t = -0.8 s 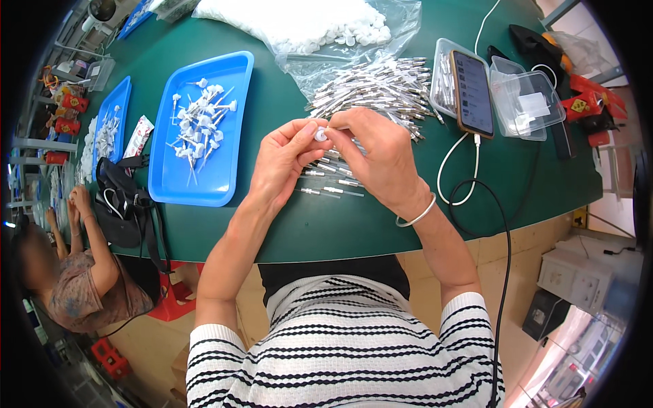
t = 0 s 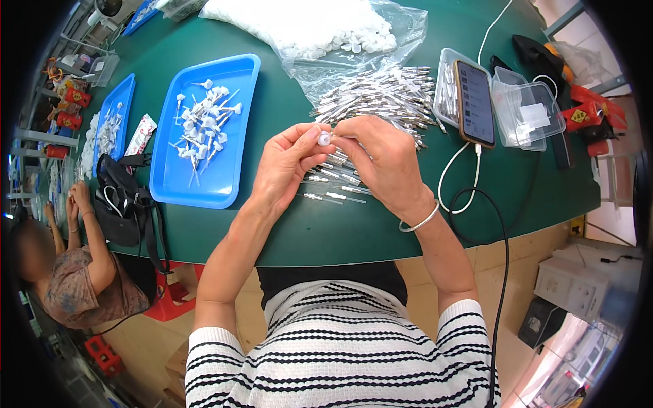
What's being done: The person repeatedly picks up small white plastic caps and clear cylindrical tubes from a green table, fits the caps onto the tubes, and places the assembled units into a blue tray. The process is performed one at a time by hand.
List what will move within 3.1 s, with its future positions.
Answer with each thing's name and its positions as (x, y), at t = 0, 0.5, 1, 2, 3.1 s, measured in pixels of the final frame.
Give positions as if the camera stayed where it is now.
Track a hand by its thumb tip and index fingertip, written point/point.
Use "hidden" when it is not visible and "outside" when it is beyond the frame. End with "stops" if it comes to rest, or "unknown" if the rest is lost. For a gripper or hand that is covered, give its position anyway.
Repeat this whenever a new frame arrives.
left hand: (313, 129)/(325, 128) (312, 127)/(324, 127) (313, 127)/(324, 125) (321, 136)/(322, 118) (321, 145)/(320, 128)
right hand: (341, 142)/(340, 130) (338, 142)/(339, 134) (338, 138)/(343, 133) (340, 139)/(345, 135) (336, 144)/(344, 143)

